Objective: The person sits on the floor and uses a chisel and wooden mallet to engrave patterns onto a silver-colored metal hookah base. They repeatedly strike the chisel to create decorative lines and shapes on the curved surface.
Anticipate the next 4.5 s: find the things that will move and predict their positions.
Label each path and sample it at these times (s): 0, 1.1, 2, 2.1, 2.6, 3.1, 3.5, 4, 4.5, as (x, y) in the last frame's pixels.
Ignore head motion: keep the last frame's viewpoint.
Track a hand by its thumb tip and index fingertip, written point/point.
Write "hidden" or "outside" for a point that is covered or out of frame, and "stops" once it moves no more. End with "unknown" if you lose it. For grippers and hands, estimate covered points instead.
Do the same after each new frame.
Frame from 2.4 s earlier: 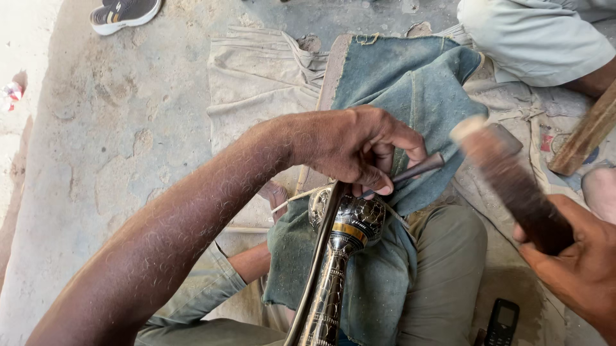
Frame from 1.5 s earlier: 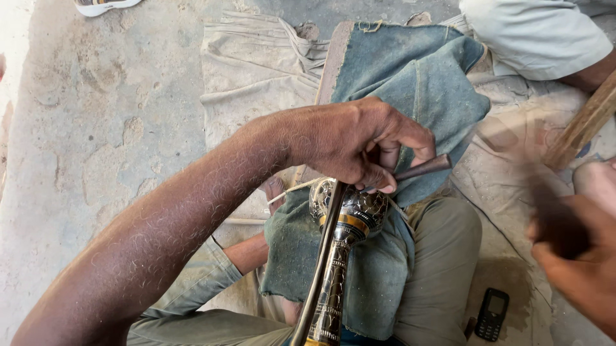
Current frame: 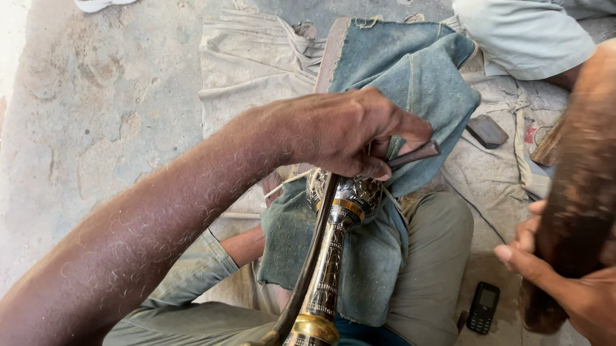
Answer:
metal chisel: (404, 159) (403, 165) (399, 166) (398, 160) (393, 161) (394, 171) (397, 160) (72, 138) (129, 93)
wooden mallet stick: (579, 192) (503, 211) (566, 206) (489, 207) (565, 217) (496, 229) (527, 234) (414, 293) hidden
engraved silver hookah base with spout and handle: (336, 229) (336, 229) (336, 229) (336, 229) (336, 229) (336, 229) (336, 229) (336, 229) (314, 212)
left hand: (385, 177)/(412, 147) (382, 184)/(396, 157) (379, 187)/(401, 167) (384, 182)/(392, 158) (382, 184)/(396, 161) (375, 188)/(378, 171) (400, 182)/(396, 163) (205, 115)/(166, 93) (194, 102)/(167, 93)
right hand: (511, 245)/(534, 213) (492, 262)/(506, 243) (493, 258)/(508, 241) (489, 272)/(512, 249) (500, 271)/(514, 251) (509, 277)/(529, 255) (479, 282)/(495, 263) (402, 318)/(387, 325) (376, 314)/(367, 305)

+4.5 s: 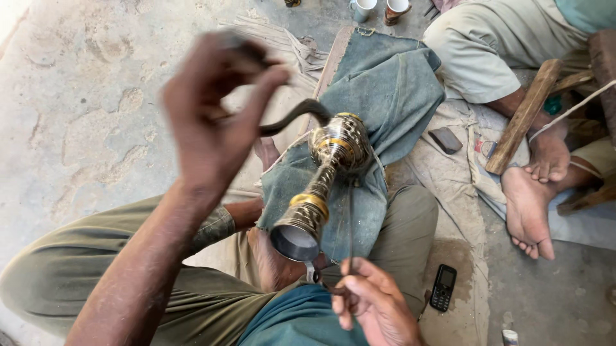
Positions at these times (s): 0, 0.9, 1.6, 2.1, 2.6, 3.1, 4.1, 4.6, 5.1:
metal chisel: (248, 53) (149, 205) (353, 164) (368, 184) (371, 188) (367, 183) (356, 177) (352, 175) (348, 170)
wooden mallet stick: hidden hidden (461, 213) (470, 241) (462, 232) (449, 214) (449, 172) (423, 179) (481, 189)
engraved silver hookah base with spout and handle: (325, 175) (316, 197) stops
left hand: (287, 68)/(270, 59) (170, 195)/(161, 192) (346, 178)/(359, 160) (364, 173)/(385, 174) (367, 175)/(384, 179) (357, 176)/(381, 173) (348, 190)/(371, 162) (346, 191)/(364, 158) (343, 185)/(357, 156)
right hand: (352, 279)/(344, 273) (390, 225)/(395, 215) (447, 215)/(491, 196) (414, 257)/(426, 253) (417, 254)/(428, 245) (427, 243)/(437, 222) (411, 204)/(422, 183) (427, 202)/(433, 185) (452, 206)/(454, 188)

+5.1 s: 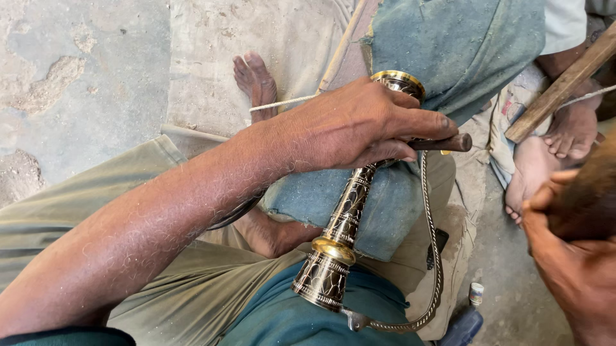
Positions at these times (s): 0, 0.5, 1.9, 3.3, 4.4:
metal chisel: (431, 144) (424, 141) (421, 126) (365, 107) (349, 98)
wooden mallet stick: (589, 197) (528, 166) (591, 150) (472, 167) outside
left hand: (415, 164)/(456, 126) (414, 160)/(450, 121) (406, 150)/(429, 105) (360, 145)/(342, 128) (368, 121)/(344, 78)
right hand: (531, 202)/(547, 182) (533, 206)/(540, 206) (529, 221)/(526, 231) (502, 206)/(515, 185) outside

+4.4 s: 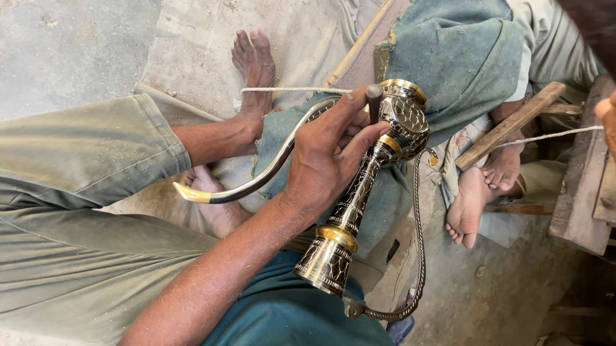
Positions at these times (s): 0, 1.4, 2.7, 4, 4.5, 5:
metal chisel: (373, 109) (365, 100) (363, 96) (367, 114) (359, 93) (364, 88)
wooden mallet stick: (592, 29) (477, 58) (562, 20) (477, 81) (529, 79) (598, 77)
left hand: (385, 133)/(374, 88) (381, 118)/(364, 82) (381, 117)/(361, 90) (382, 120)/(363, 93) (379, 113)/(354, 98) (391, 118)/(365, 100)
right hand: (555, 156)/(564, 164) (545, 128)/(556, 130) (538, 107)/(551, 105) (538, 89)/(549, 82) (540, 86)/(551, 78) (531, 156)/(550, 153)

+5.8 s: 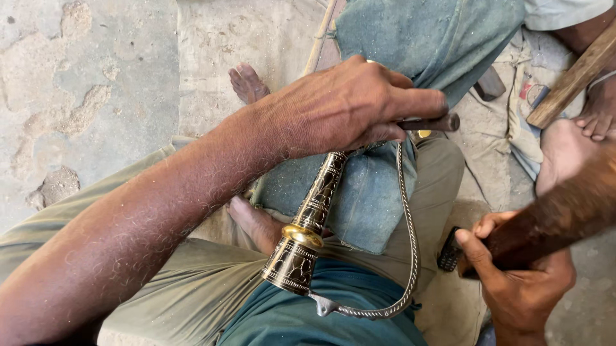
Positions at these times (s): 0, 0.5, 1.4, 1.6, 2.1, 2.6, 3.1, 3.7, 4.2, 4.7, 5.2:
metal chisel: (422, 124) (422, 142) (415, 138) (414, 140) (414, 137) (408, 133) (410, 132) (403, 126) (395, 123) (394, 122) (388, 119)
wooden mallet stick: (549, 216) (535, 180) (549, 152) (555, 163) (500, 161) (558, 141) (519, 147) (499, 148) (580, 146) (535, 135) (530, 119)
left hand: (410, 139)/(443, 108) (409, 142)/(452, 128) (397, 146)/(443, 127) (397, 145)/(438, 125) (391, 149)/(433, 119) (390, 148)/(429, 117) (386, 147)/(428, 111) (381, 147)/(414, 110) (383, 142)/(413, 105) (380, 138)/(404, 107) (372, 138)/(391, 106)
right hand: (462, 233)/(487, 222) (469, 206)/(498, 203) (469, 201)/(499, 193) (473, 198)/(502, 187) (478, 197)/(507, 191) (485, 195)/(516, 182) (489, 184)/(524, 173) (487, 184)/(523, 164) (503, 187)/(536, 162) (508, 184)/(513, 171) (488, 171)/(489, 154)

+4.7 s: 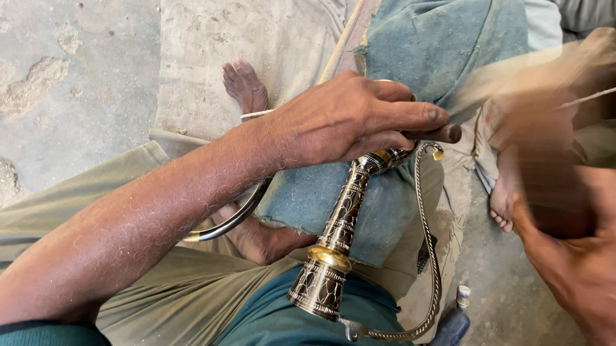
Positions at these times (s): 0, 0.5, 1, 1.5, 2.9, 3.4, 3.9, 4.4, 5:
metal chisel: (428, 135) (421, 131) (416, 125) (409, 124) (394, 120) (383, 119) (347, 87) (401, 106) (445, 122)
wooden mallet stick: (549, 159) (555, 144) (564, 155) (529, 164) (530, 167) (519, 165) (526, 158) (367, 269) (410, 228)
engraved silver hookah base with spout and handle: (359, 175) (359, 175) (359, 175) (359, 175) (359, 175) (359, 175) (359, 175) (383, 178) (368, 197)
left hand: (411, 149)/(441, 121) (403, 148)/(425, 118) (402, 146)/(424, 112) (400, 144)/(416, 107) (389, 139)/(398, 107) (383, 139)/(395, 107) (371, 112)/(368, 97) (373, 326)/(377, 314) (432, 143)/(438, 125)
right hand: (510, 198)/(514, 186) (499, 186)/(499, 170) (517, 213)/(522, 205) (546, 203)/(563, 206) (540, 207)/(551, 208) (562, 204)/(572, 219) (493, 217)/(519, 205) (387, 267)/(396, 251) (401, 265)/(410, 229)

